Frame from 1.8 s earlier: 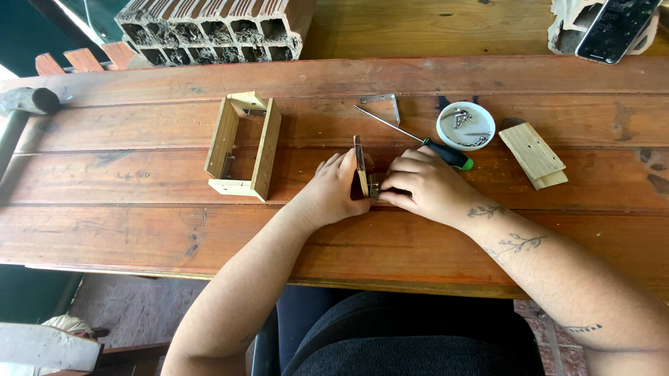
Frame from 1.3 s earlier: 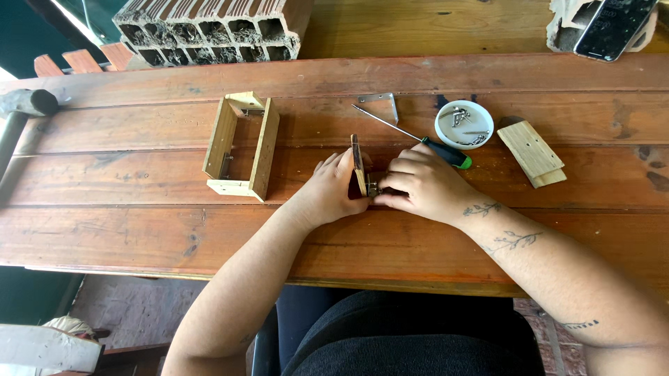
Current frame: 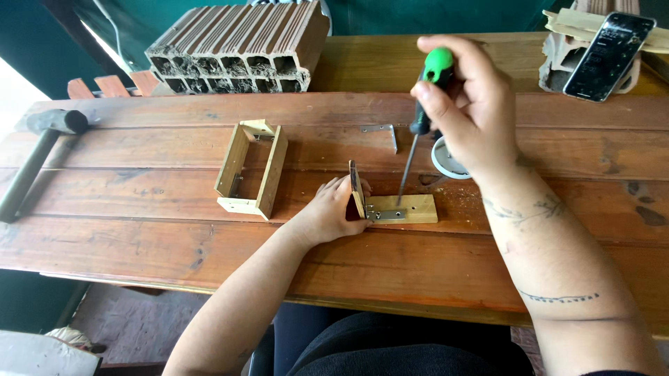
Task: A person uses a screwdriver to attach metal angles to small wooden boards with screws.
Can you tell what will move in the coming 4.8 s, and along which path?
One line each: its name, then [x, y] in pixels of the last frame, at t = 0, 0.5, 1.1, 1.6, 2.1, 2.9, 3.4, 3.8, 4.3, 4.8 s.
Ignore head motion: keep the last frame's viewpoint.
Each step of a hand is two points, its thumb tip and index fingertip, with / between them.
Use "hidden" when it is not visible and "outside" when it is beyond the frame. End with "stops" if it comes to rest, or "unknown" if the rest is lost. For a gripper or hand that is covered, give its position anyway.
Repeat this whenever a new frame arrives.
screwdriver with green and black handle: [420, 123] [404, 146] [391, 162] [372, 148] [376, 152] [380, 148] [393, 147] [388, 153] [389, 150] [377, 163]
right hand: [420, 81]/[419, 50] [404, 118]/[406, 81] [392, 146]/[377, 103] [343, 138]/[354, 96] [375, 131]/[356, 95] [370, 128]/[370, 84] [375, 135]/[387, 104] [390, 144]/[372, 108] [372, 149]/[378, 99] [368, 158]/[346, 111]

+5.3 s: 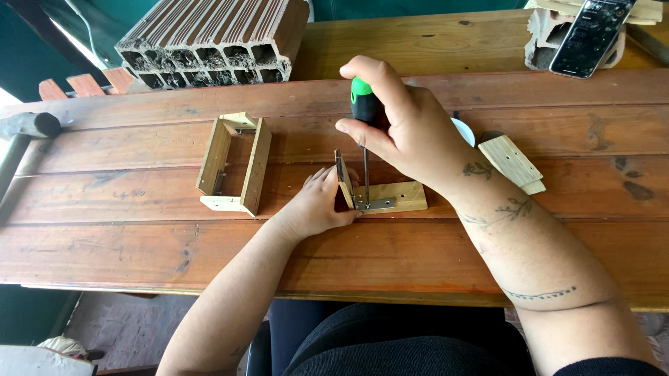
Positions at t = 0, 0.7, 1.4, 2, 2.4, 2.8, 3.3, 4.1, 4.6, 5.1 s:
screwdriver with green and black handle: [365, 134] [363, 142] [360, 144] [361, 143] [364, 138] [372, 133] [374, 136] [371, 145] [375, 141] [377, 144]
right hand: [342, 129]/[350, 76] [361, 117]/[337, 80] [356, 121]/[334, 89] [352, 126]/[339, 85] [352, 122]/[349, 80] [355, 119]/[366, 82] [355, 124]/[370, 95] [366, 134]/[356, 91] [354, 139]/[371, 89] [352, 138]/[357, 97]

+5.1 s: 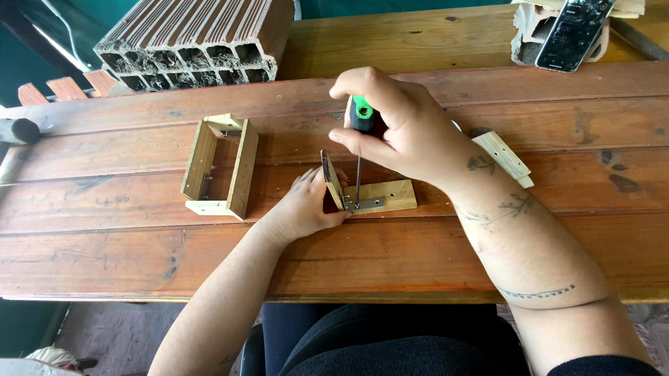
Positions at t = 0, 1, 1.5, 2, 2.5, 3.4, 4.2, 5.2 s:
screwdriver with green and black handle: [361, 144] [356, 142] [360, 132] [363, 143] [366, 135] [360, 141] [357, 146] [362, 159]
right hand: [335, 138]/[338, 97] [341, 146]/[350, 94] [340, 132]/[365, 79] [355, 134]/[351, 96] [337, 119]/[356, 74] [328, 127]/[350, 77] [334, 147]/[360, 94] [335, 146]/[341, 124]

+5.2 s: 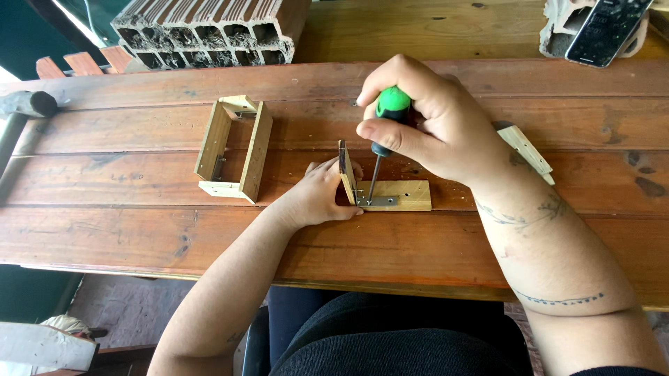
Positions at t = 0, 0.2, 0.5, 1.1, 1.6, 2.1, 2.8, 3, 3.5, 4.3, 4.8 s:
screwdriver with green and black handle: [383, 144] [393, 139] [402, 136] [410, 141] [433, 158] stops
small silver screw: hidden hidden hidden hidden hidden hidden hidden [449, 121] [389, 186] [390, 200] [389, 201]
right hand: [358, 129]/[365, 105] [378, 130]/[389, 97] [390, 124]/[403, 97] [423, 151]/[435, 146] [451, 152]/[455, 149] [465, 129]/[461, 126] [461, 123]/[455, 114] [459, 123]/[454, 118] [396, 182]/[390, 179] [392, 196]/[393, 196] [389, 201]/[394, 200]

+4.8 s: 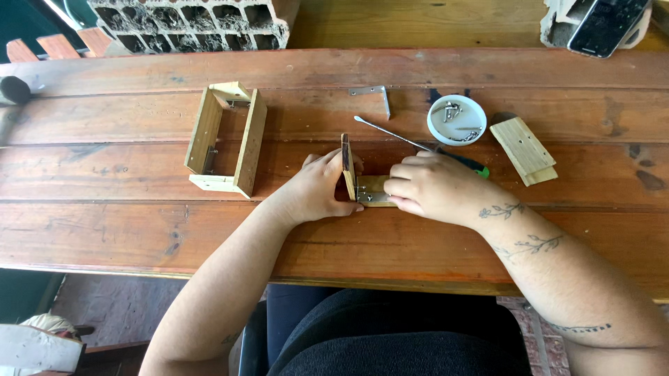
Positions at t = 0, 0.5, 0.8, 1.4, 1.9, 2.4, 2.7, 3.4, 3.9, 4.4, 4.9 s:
screwdriver with green and black handle: [431, 149] [431, 149] [431, 149] [431, 149] [431, 149] [437, 155] [437, 152] [441, 90] [422, 125] [424, 124] [413, 134]
right hand: [390, 195]/[395, 195] [389, 201]/[386, 190] [392, 195]/[392, 193] [389, 195]/[386, 188] [384, 192]/[393, 190] [440, 150]/[449, 142] [452, 175]/[463, 163] [444, 66]/[463, 20] [410, 90]/[442, 51] [407, 84]/[442, 50] [406, 119]/[411, 71]

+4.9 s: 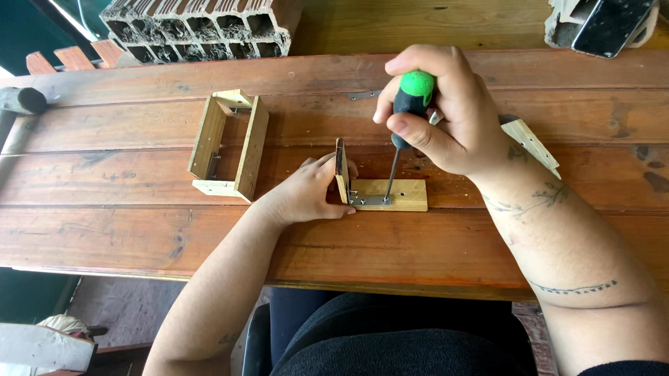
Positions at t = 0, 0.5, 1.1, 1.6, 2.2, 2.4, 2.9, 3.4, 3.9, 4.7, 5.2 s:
right hand: [392, 121]/[396, 73] [403, 121]/[399, 77] [370, 135]/[385, 106] [408, 132]/[392, 98] [374, 129]/[392, 92] [366, 116]/[376, 69] [384, 123]/[382, 70] [375, 121]/[377, 79] [406, 136]/[376, 74] [401, 124]/[377, 95] [398, 133]/[377, 102]

